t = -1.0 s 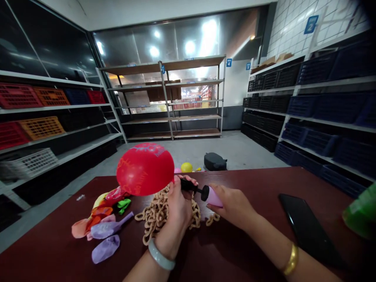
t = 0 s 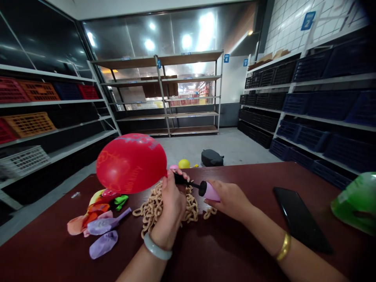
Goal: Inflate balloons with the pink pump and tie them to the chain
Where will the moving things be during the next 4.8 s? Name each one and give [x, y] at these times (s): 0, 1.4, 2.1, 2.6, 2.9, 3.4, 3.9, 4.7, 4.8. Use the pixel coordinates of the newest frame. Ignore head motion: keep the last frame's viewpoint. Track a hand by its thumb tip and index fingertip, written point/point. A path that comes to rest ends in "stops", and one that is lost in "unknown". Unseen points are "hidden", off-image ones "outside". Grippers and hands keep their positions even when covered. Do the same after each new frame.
red Hello Kitty balloon: [131, 163] [143, 162] [100, 172] [132, 171] [100, 168] [123, 169] [111, 163] [137, 158] [142, 154]
left hand: [174, 169]/[175, 173] [184, 176]/[184, 180] [156, 167]/[158, 172] [182, 174]/[182, 178] [148, 166]/[152, 170] [169, 170]/[172, 174] [166, 168]/[168, 172] [178, 174]/[182, 177] [183, 176]/[186, 179]

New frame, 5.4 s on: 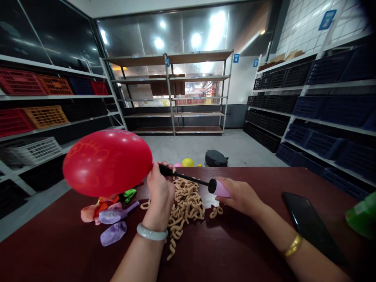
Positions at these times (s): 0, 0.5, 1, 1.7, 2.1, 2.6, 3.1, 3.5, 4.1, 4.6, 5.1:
red Hello Kitty balloon: [107, 163] [151, 160] [106, 159] [158, 144] [126, 149] [102, 163] [116, 176] [101, 163] [147, 153] [106, 161] [141, 160]
left hand: [158, 160]/[159, 165] [192, 171]/[192, 175] [160, 159]/[161, 161] [193, 171]/[195, 174] [171, 162]/[172, 166] [170, 162]/[172, 167] [191, 170]/[191, 175] [154, 158]/[158, 164] [193, 172]/[193, 175] [154, 159]/[158, 164] [188, 169]/[192, 172]
right hand: [218, 197]/[215, 179] [212, 200]/[212, 181] [217, 199]/[214, 180] [211, 202]/[210, 182] [215, 200]/[212, 180] [217, 198]/[215, 180] [209, 203]/[208, 181] [218, 197]/[215, 179] [212, 202]/[210, 182] [218, 199]/[214, 179] [212, 202]/[212, 181]

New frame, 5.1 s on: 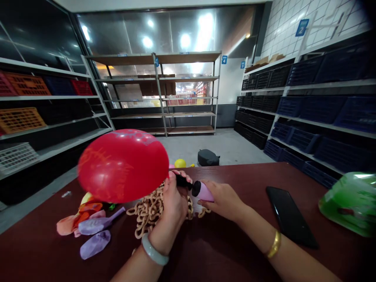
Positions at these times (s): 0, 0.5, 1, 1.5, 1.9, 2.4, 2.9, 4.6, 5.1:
red Hello Kitty balloon: [123, 165] [98, 181] [65, 191] [122, 161] [89, 169] [113, 168] [110, 186] [210, 140] [170, 137]
pink hand pump with black nozzle: [204, 192] [202, 192] [208, 189] [203, 192] [207, 189] [206, 191] [204, 195] [248, 197] [248, 197]
left hand: [173, 171]/[178, 174] [167, 169]/[170, 174] [146, 165]/[149, 170] [181, 175]/[182, 178] [140, 165]/[145, 170] [172, 170]/[174, 175] [177, 174]/[179, 178] [207, 187]/[206, 197] [181, 171]/[184, 176]
right hand: [200, 203]/[199, 182] [200, 204]/[197, 184] [205, 198]/[204, 179] [202, 202]/[199, 183] [205, 199]/[203, 180] [203, 201]/[202, 180] [206, 200]/[194, 181] [202, 182]/[201, 181] [177, 164]/[176, 167]

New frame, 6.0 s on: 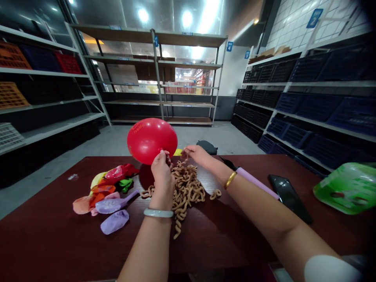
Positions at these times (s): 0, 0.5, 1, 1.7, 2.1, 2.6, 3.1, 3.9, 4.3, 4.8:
red Hello Kitty balloon: [152, 140] [186, 130] [199, 137] [216, 130] [179, 116] [207, 123] [216, 130] [201, 135] [202, 125] [201, 127]
short beige chain piece: [183, 155] [194, 159] [196, 157] [198, 154] [202, 153] [206, 152] [204, 168] [212, 168] [213, 167] [215, 168]
left hand: [165, 149]/[168, 154] [186, 150]/[186, 156] [199, 156]/[197, 161] [206, 155]/[202, 159] [226, 158]/[221, 160] [207, 152]/[204, 156] [206, 158]/[206, 158] [210, 164]/[212, 163] [212, 161]/[214, 160] [212, 162]/[215, 161]
right hand: [182, 150]/[182, 156] [198, 153]/[196, 156] [197, 158]/[196, 159] [206, 156]/[208, 163] [209, 161]/[208, 165] [215, 154]/[212, 156] [211, 165]/[207, 165] [215, 159]/[216, 161] stops

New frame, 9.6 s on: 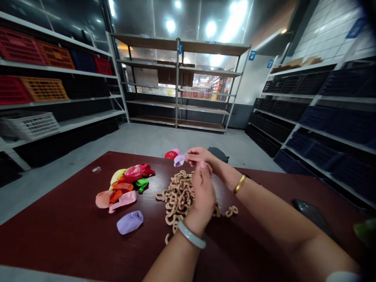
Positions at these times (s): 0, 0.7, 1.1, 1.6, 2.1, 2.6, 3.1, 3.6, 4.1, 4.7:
pink hand pump with black nozzle: hidden hidden [256, 187] [233, 188] [236, 190] [242, 190] stops
lavender balloon: hidden [222, 170] [214, 165] [201, 161] [211, 165] [223, 168] [212, 167] [218, 168] [217, 169] [173, 145]
left hand: [204, 165]/[211, 172] [216, 166]/[220, 166] [205, 162]/[208, 160] [198, 159]/[200, 156] [213, 163]/[212, 162] [224, 169]/[223, 169] [221, 167]/[213, 159] [223, 170]/[219, 163] [221, 168]/[219, 170] [187, 150]/[187, 153]

